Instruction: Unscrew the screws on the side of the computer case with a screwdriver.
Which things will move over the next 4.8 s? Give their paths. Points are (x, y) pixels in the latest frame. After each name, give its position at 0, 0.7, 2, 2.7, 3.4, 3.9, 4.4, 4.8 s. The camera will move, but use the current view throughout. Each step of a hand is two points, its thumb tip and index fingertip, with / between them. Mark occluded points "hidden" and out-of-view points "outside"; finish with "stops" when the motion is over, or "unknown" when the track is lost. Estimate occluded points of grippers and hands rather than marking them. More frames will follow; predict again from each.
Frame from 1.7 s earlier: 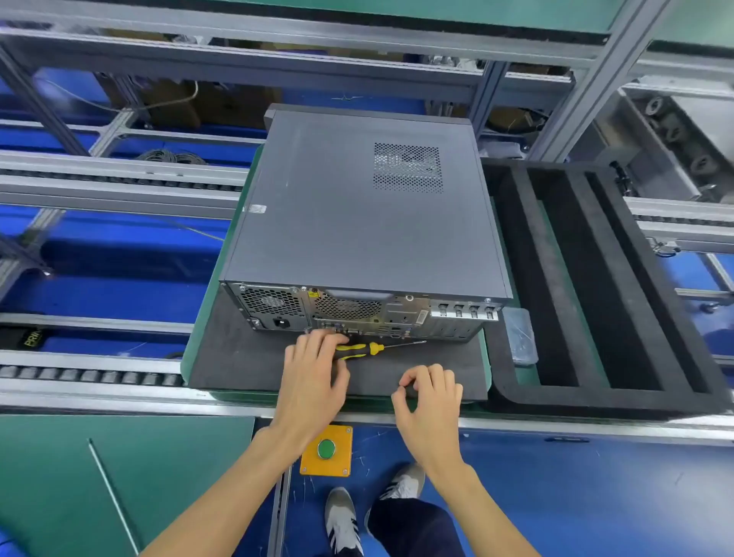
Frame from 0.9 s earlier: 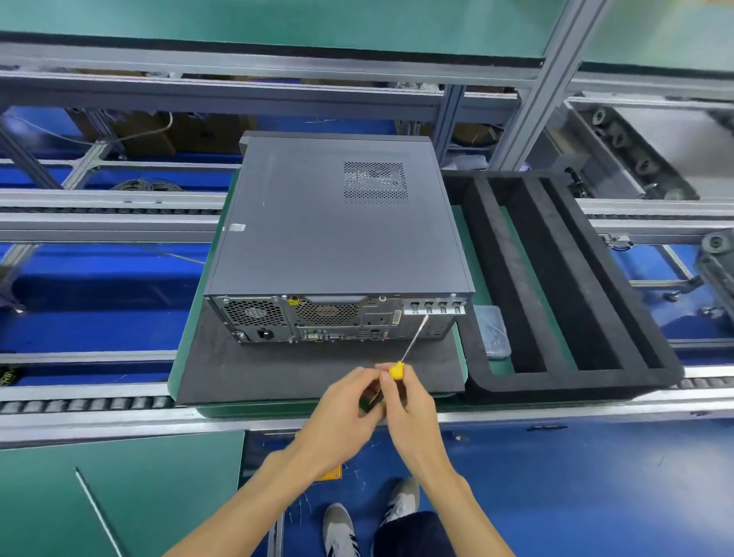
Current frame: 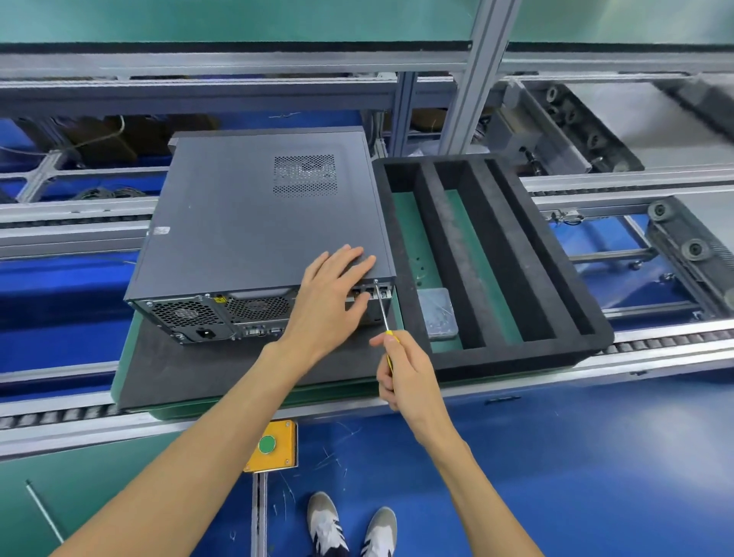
right hand: (389, 338)/(372, 348) (390, 339)/(375, 353) (388, 326)/(375, 330) (381, 337)/(373, 341) (397, 324)/(388, 318) (404, 329)/(397, 317) (386, 335)/(390, 318) (399, 335)/(405, 316)

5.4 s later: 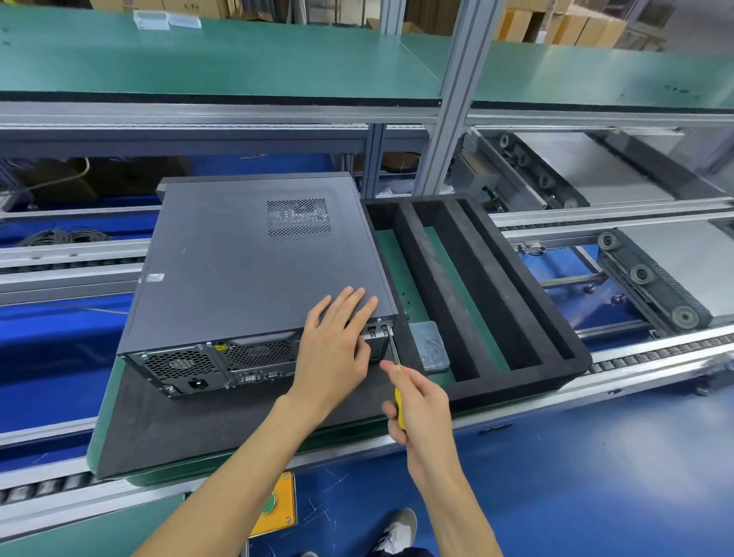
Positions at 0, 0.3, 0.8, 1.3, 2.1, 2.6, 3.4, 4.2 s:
right hand: (389, 370)/(378, 363) (395, 372)/(376, 367) (397, 369)/(377, 366) (397, 368)/(374, 368) (395, 369)/(392, 366) (394, 377)/(392, 386) (398, 374)/(376, 391) (390, 378)/(378, 401)

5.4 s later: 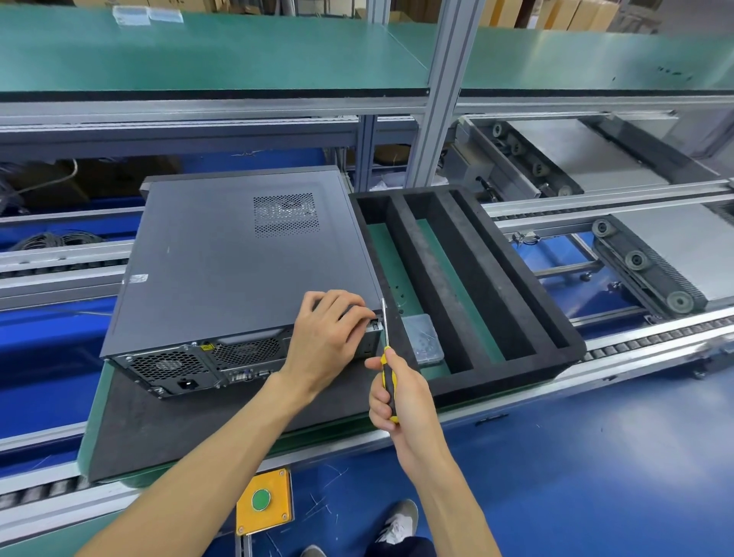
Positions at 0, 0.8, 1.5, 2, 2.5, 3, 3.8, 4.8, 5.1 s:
yellow and black screwdriver: (388, 362) (387, 362) (410, 354) (470, 368) (421, 322) (230, 396) (215, 407) (219, 409) (223, 406)
small silver screw: (374, 317) (373, 319) (387, 330) (431, 345) hidden hidden hidden hidden hidden
left hand: (367, 314)/(367, 312) (369, 311)/(367, 312) (383, 330)/(382, 328) (425, 352)/(436, 346) (380, 320)/(409, 322) (157, 347)/(168, 312) (182, 355)/(177, 322) (189, 356)/(175, 323) (190, 354)/(176, 322)
right hand: (386, 352)/(364, 368) (385, 358)/(364, 372) (407, 348)/(387, 367) (470, 362)/(449, 374) (421, 323)/(395, 336) (233, 407)/(208, 424) (223, 417)/(197, 439) (226, 422)/(202, 442) (229, 418)/(207, 439)

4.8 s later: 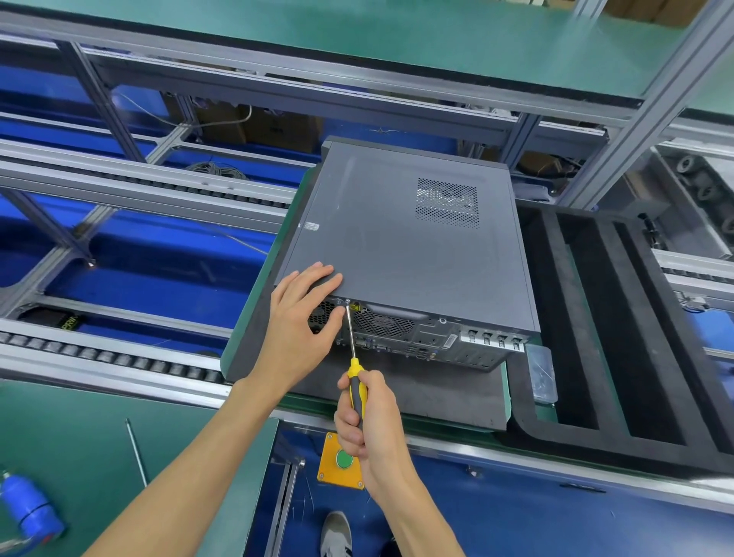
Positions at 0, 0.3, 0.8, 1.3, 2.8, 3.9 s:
left hand: (339, 309)/(337, 276) (341, 308)/(338, 276) (341, 308)/(338, 275) (337, 307)/(339, 275) (318, 284)/(337, 276) (337, 268)/(337, 244)

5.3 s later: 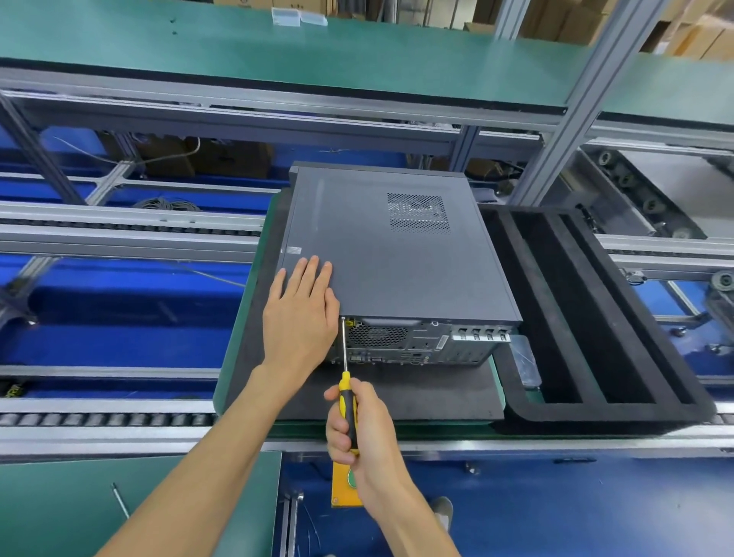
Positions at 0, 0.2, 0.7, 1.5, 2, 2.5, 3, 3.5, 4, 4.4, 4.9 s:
yellow and black screwdriver: (345, 384) (344, 384) (341, 384) (344, 384) (346, 380) (350, 383) (359, 385) (366, 382) (396, 374) (508, 382) (588, 389)
small silver screw: (343, 318) (343, 319) (342, 319) (343, 320) (343, 321) (342, 320) (348, 321) (350, 322) (350, 346) hidden hidden
left hand: (328, 289)/(323, 266) (329, 289)/(324, 266) (319, 313)/(326, 320) (340, 322)/(353, 324) (343, 322)/(360, 325) (344, 320)/(363, 323) (343, 319)/(365, 324) (347, 317)/(362, 323) (359, 347)/(361, 358) (481, 359)/(487, 361) (546, 354)/(548, 360)
right hand: (347, 391)/(325, 403) (347, 388)/(319, 400) (343, 392)/(317, 405) (343, 396)/(323, 406) (333, 385)/(322, 395) (349, 380)/(335, 400) (363, 389)/(341, 402) (368, 386)/(347, 401) (400, 369)/(370, 391) (504, 377)/(487, 378) (583, 386)/(569, 383)

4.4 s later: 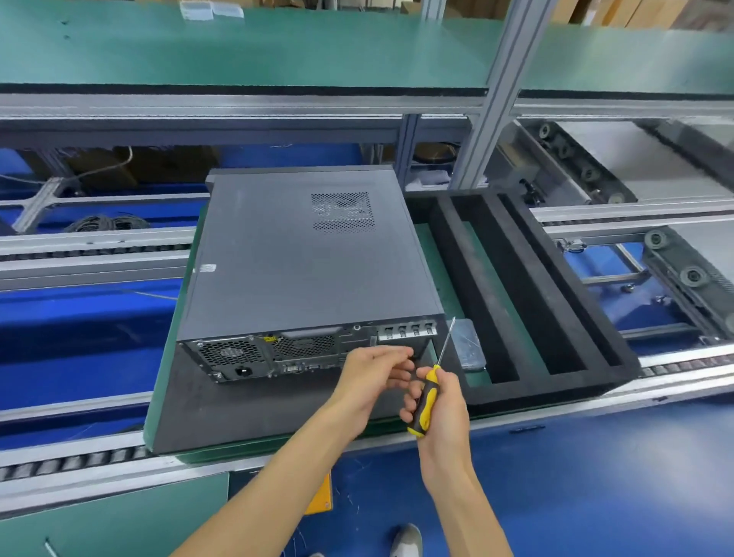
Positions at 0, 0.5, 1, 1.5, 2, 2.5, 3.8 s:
yellow and black screwdriver: (432, 377) (515, 369) (471, 317) (350, 353) (224, 428) (222, 416) (451, 347)
left hand: (406, 356)/(413, 357) (478, 339)/(482, 344) (462, 309)/(486, 320) (292, 328)/(297, 330) (194, 356)/(167, 357) (200, 346)/(177, 344) (405, 349)/(413, 348)
right hand: (428, 372)/(412, 375) (510, 366)/(497, 366) (468, 305)/(466, 335) (346, 341)/(330, 359) (219, 433)/(202, 448) (217, 424)/(199, 435) (450, 350)/(436, 340)

